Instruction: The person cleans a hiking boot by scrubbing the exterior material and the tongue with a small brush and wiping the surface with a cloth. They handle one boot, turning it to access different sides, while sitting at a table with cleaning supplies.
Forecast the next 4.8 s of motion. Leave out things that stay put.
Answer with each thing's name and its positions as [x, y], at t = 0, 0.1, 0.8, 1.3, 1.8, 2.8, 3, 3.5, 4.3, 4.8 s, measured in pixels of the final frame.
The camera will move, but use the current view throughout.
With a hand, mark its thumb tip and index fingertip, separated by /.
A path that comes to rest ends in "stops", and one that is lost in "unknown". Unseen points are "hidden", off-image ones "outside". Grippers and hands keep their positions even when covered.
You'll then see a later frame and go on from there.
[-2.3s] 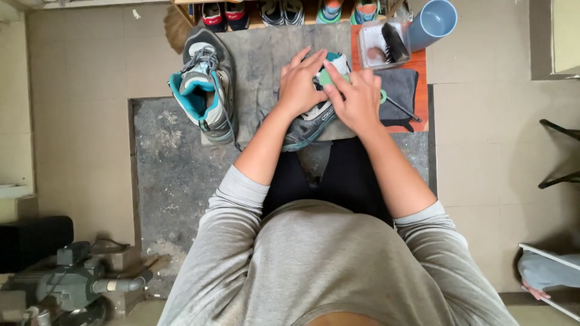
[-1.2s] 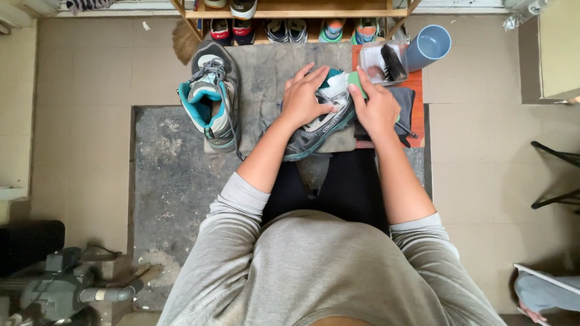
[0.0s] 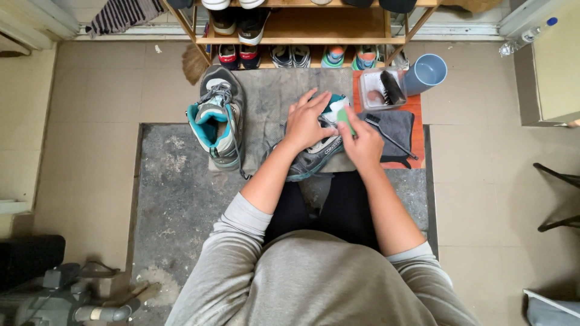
green scrub brush: [345, 121] [356, 113] [341, 116] [345, 109] [357, 106] [360, 116] [361, 116] [361, 117] [349, 126] [349, 123]
left hand: [335, 133]/[330, 96] [334, 133]/[329, 94] [335, 130]/[329, 95] [334, 131]/[326, 91] [334, 132]/[327, 95] [336, 131]/[332, 110] [336, 128]/[332, 106] [335, 129]/[339, 114] [334, 128]/[339, 111] [330, 111]/[328, 113]
right hand: [339, 125]/[344, 108] [352, 115]/[357, 98] [333, 124]/[333, 107] [336, 113]/[336, 98] [352, 111]/[355, 94] [358, 120]/[363, 105] [359, 121]/[364, 106] [356, 121]/[364, 104] [345, 128]/[345, 112] [347, 128]/[353, 111]

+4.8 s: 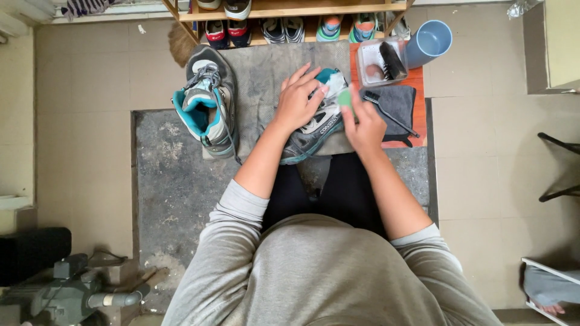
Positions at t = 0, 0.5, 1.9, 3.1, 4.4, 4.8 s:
green scrub brush: [346, 101] [348, 105] [325, 137] [329, 117] [333, 113] [337, 105]
left hand: [325, 90]/[324, 91] [324, 86]/[315, 91] [323, 83]/[313, 88] [321, 88]/[311, 88] [318, 86]/[311, 77] [314, 87]/[306, 65]
right hand: [344, 107]/[350, 88] [347, 111]/[348, 93] [320, 144]/[315, 128] [325, 122]/[317, 108] [327, 119]/[338, 111] [338, 114]/[345, 103]

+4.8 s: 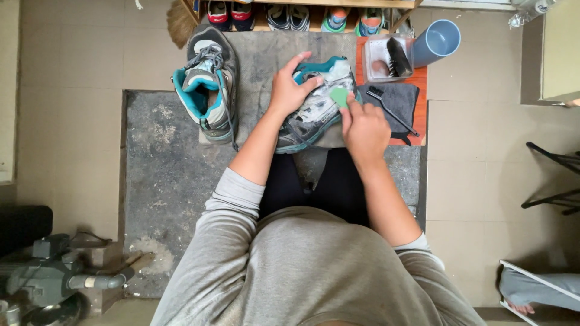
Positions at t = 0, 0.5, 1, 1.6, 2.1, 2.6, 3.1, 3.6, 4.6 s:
gray and teal hiking boot: [312, 108] [314, 105] [311, 105] [311, 113] [307, 115] [308, 116] [333, 113] [334, 114] [339, 117]
green scrub brush: [342, 99] [303, 122] [331, 95] [348, 94] [330, 117] [346, 115] [384, 88] [372, 82] [347, 99]
left hand: [320, 78]/[313, 55] [319, 71]/[309, 52] [319, 75]/[311, 55] [312, 125]/[294, 86] [302, 129]/[293, 100] [316, 120]/[317, 104] [345, 77]/[319, 75] [355, 77]/[335, 74] [367, 76]/[339, 76]
right hand: [343, 108]/[351, 97] [306, 132]/[303, 115] [322, 100]/[320, 87] [350, 103]/[355, 80] [318, 118]/[317, 100] [326, 119]/[333, 111] [365, 98]/[365, 92] [342, 100]/[357, 81] [337, 101]/[371, 97]

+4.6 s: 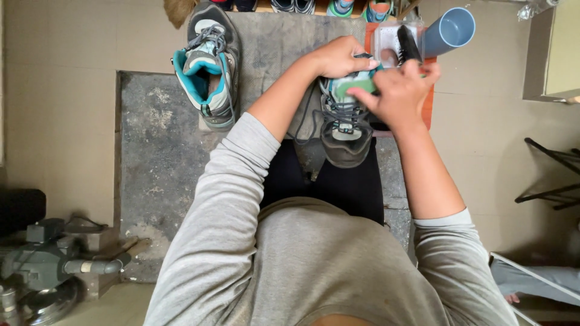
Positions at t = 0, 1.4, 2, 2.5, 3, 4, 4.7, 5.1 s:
gray and teal hiking boot: [347, 107] [344, 116] [345, 116] [346, 116] [345, 116] [320, 61] [329, 75] [335, 75]
green scrub brush: [357, 88] [345, 119] [349, 119] [359, 115] [371, 111] [339, 86] [343, 91] [353, 89]
left hand: [378, 65]/[349, 63] [379, 90]/[352, 80] [380, 91]/[351, 81] [382, 90]/[350, 83] [379, 88]/[348, 82] [310, 87]/[309, 85] [322, 111]/[318, 107] [339, 112]/[335, 110]
right hand: [347, 90]/[382, 87] [339, 121]/[368, 124] [344, 121]/[373, 128] [355, 118]/[381, 128] [368, 111]/[392, 125] [348, 94]/[342, 82] [337, 95]/[337, 77] [344, 96]/[344, 79]

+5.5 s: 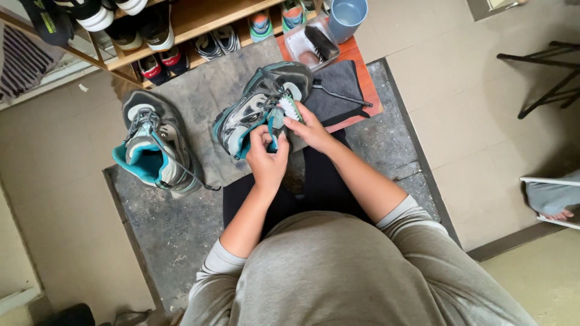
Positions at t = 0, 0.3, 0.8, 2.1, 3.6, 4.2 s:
green scrub brush: [292, 109] [290, 115] [277, 124] [271, 129] [286, 111] [282, 114]
left hand: [282, 136]/[268, 131] [271, 132]/[264, 116] [279, 136]/[256, 127] [258, 140]/[262, 135] [257, 140]/[263, 134] [256, 142]/[254, 143]
right hand: [283, 118]/[280, 104] [296, 113]/[289, 104] [274, 126]/[266, 109] [265, 136]/[264, 124] [282, 114]/[280, 103] [276, 119]/[276, 107]

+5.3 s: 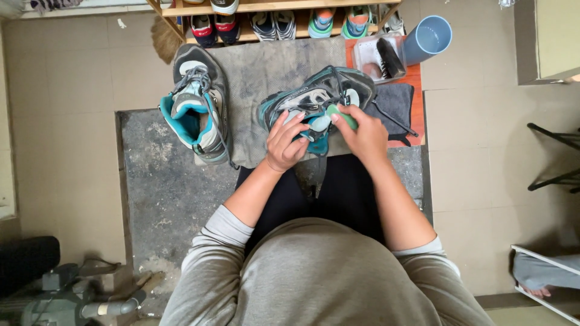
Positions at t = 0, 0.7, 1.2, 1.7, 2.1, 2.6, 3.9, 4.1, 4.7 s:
green scrub brush: [342, 117] [333, 124] [339, 117] [326, 126] [338, 117] [326, 129] [345, 113] [325, 126] [317, 104]
left hand: [309, 135]/[306, 139] [310, 135]/[305, 136] [311, 134]/[305, 134] [309, 130]/[303, 130] [310, 134]/[305, 132] [309, 132]/[305, 132] [308, 124]/[308, 121] [305, 113]/[296, 104] [298, 95]/[290, 87]
right hand: [335, 118]/[337, 108] [328, 128]/[337, 120] [337, 122]/[349, 118] [323, 131]/[338, 124] [334, 119]/[348, 116] [320, 133]/[337, 125] [337, 114]/[354, 111] [316, 129]/[333, 122] [315, 109]/[323, 95]

